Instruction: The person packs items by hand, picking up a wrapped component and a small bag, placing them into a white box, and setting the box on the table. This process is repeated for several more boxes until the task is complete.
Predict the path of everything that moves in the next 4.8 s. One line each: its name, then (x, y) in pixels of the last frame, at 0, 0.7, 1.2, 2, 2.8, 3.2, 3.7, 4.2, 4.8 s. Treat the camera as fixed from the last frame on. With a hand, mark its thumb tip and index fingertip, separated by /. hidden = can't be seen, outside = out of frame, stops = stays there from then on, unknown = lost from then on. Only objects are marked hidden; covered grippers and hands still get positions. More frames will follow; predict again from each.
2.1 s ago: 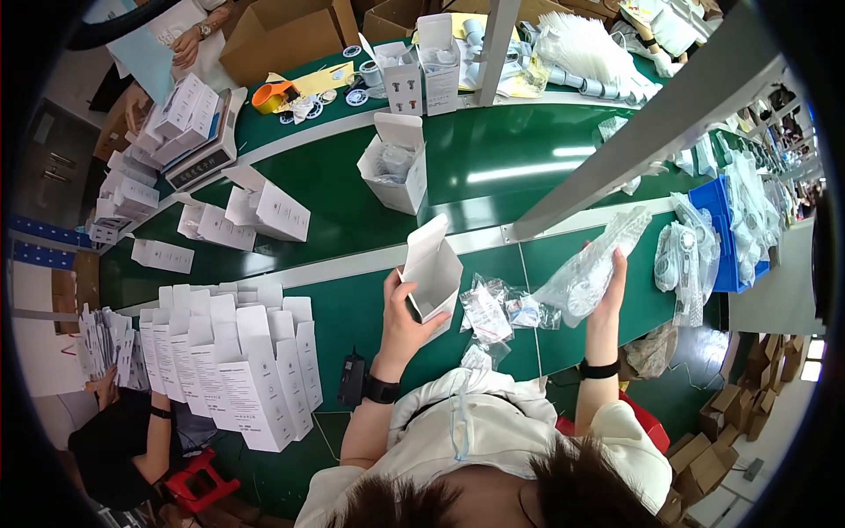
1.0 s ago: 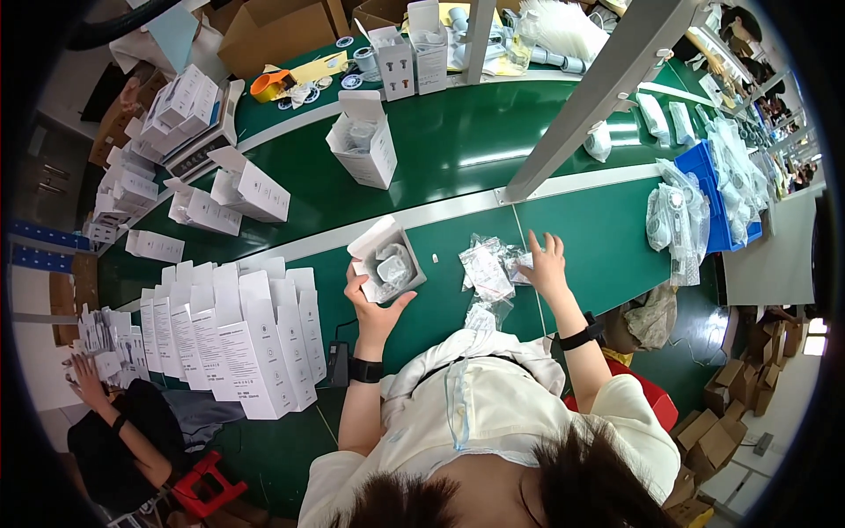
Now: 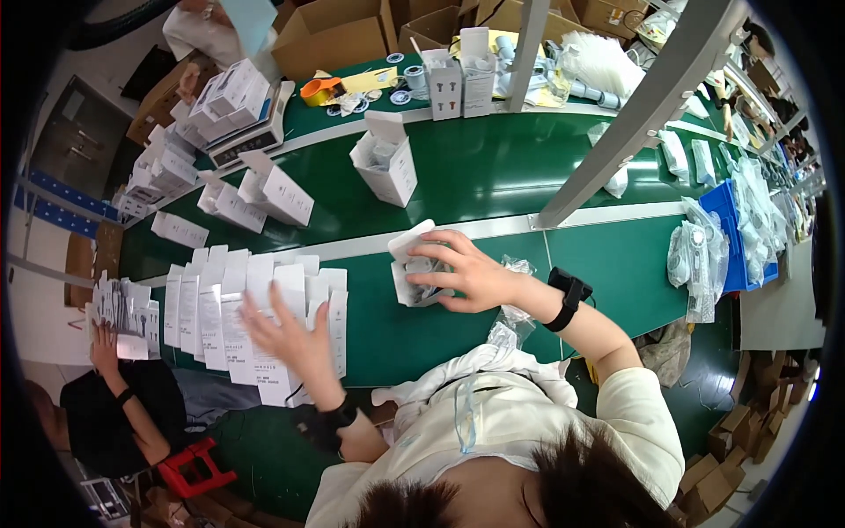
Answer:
white product box: (419, 267) (504, 145) (394, 169) stops
white product box: (281, 350) (431, 284) (429, 294) (485, 244) (442, 261) (443, 261) (437, 260) (437, 256) (440, 160)
white product box: (313, 348) (313, 348) (313, 348) (313, 348) (313, 348) (313, 348) (313, 348) (313, 348) (437, 273)
bubble-wrapped component: (613, 169) (613, 169) (613, 169) (554, 199) (449, 259) (445, 259) hidden hidden hidden
small clear accessory bag: (422, 271) (501, 147) (463, 160) (463, 160) (463, 160) (463, 160) (463, 160) (463, 160) hidden
small clear accessory bag: (509, 294) (509, 294) (509, 294) (509, 294) (506, 287) (512, 262) (446, 273) (440, 263) (442, 161)
left hand: (321, 310)/(277, 286) (437, 303)/(403, 265) (429, 291)/(408, 267) (496, 280)/(465, 254) (437, 275)/(428, 274) (430, 267)/(421, 269) (423, 266)/(416, 264) (325, 358)/(293, 319) (432, 278)/(401, 249)
right hand: (444, 305)/(415, 280) (477, 172)/(513, 131) (605, 156)/(616, 140) (535, 224)/(572, 202) (515, 284)/(522, 273) (528, 240)/(532, 229) (467, 277)/(463, 265) (441, 290)/(445, 228) (549, 224)/(542, 220)

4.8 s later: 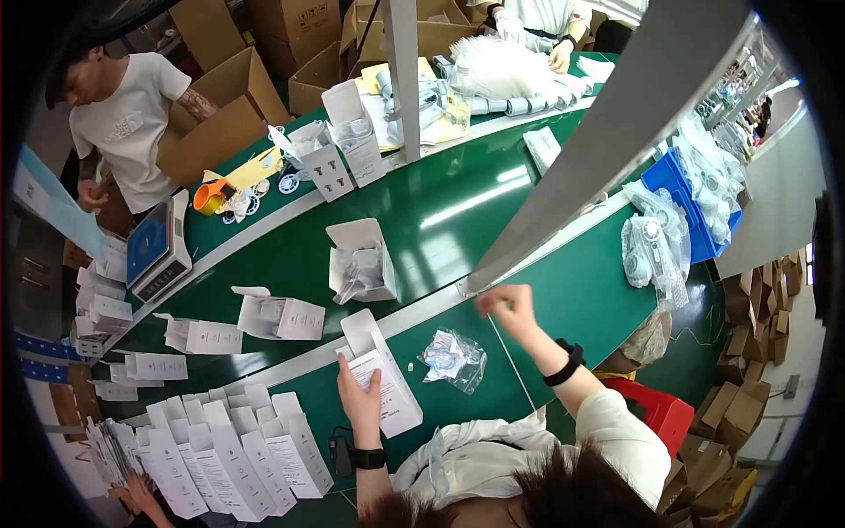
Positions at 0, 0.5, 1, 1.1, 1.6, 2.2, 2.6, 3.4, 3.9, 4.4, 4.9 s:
white product box: (379, 376) (383, 378) (394, 360) (398, 363) (386, 404) (381, 413) (367, 405) (344, 413) (329, 447) (352, 406) (351, 393)
bubble-wrapped component: (543, 149) (530, 160) (559, 230) (589, 262) (401, 404) (388, 406) (372, 415) hidden hidden hidden hidden
small clear accessory bag: (446, 356) (446, 356) (446, 356) (446, 356) (446, 354) (445, 351) (445, 350) (359, 403) (350, 442) (349, 397) (350, 358)
left hand: (378, 374)/(338, 355) (385, 383)/(356, 368) (414, 385)/(372, 347) (420, 386)/(378, 350) (415, 391)/(360, 385) (418, 394)/(380, 390) (393, 401)/(356, 398) (345, 396)/(340, 395) (333, 407)/(327, 399) (348, 426)/(308, 409) (373, 399)/(335, 378)
right hand: (487, 291)/(478, 287) (532, 171)/(542, 163) (573, 185)/(576, 175) (600, 245)/(592, 229) (424, 375)/(453, 339) (417, 381)/(415, 344) (451, 355)/(444, 332) (370, 411)/(369, 406) (366, 434)/(355, 422) (343, 416)/(340, 410) (355, 403)/(348, 394)

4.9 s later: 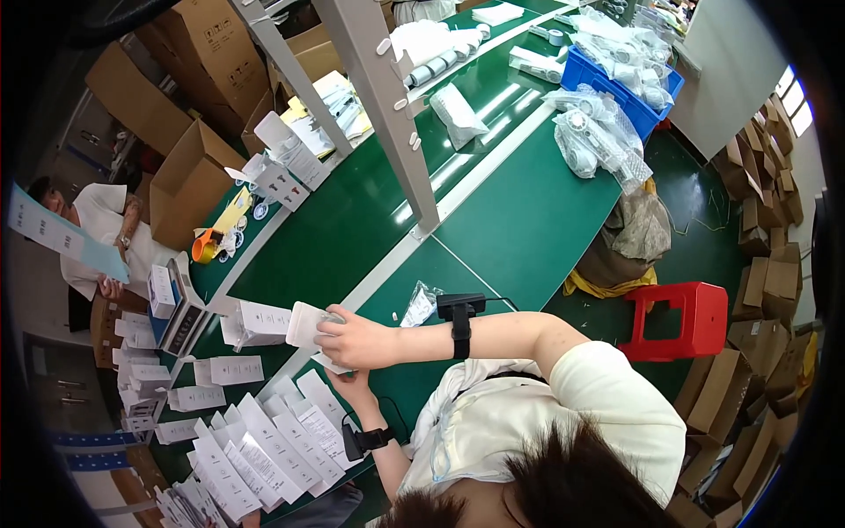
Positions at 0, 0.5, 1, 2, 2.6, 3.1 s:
white product box: (317, 333) (317, 289) (286, 269) (276, 289) stops
bubble-wrapped component: (457, 116) (457, 116) (441, 114) (477, 117) (477, 117) (459, 127)
small clear accessory bag: (321, 315) (319, 292) (287, 276) (263, 290) hidden hidden
small clear accessory bag: (420, 305) (420, 305) (420, 305) (465, 259) (443, 262) (443, 262)
left hand: (365, 357)/(331, 350) (345, 313)/(309, 307) (326, 301)/(296, 305) (473, 274)/(457, 255) (450, 278)/(424, 260) (466, 164)/(435, 151)
right hand: (341, 357)/(331, 349) (379, 289)/(374, 280) (440, 150)/(441, 128) (562, 324)/(564, 304) (613, 303)/(612, 290) (507, 115)/(504, 85)

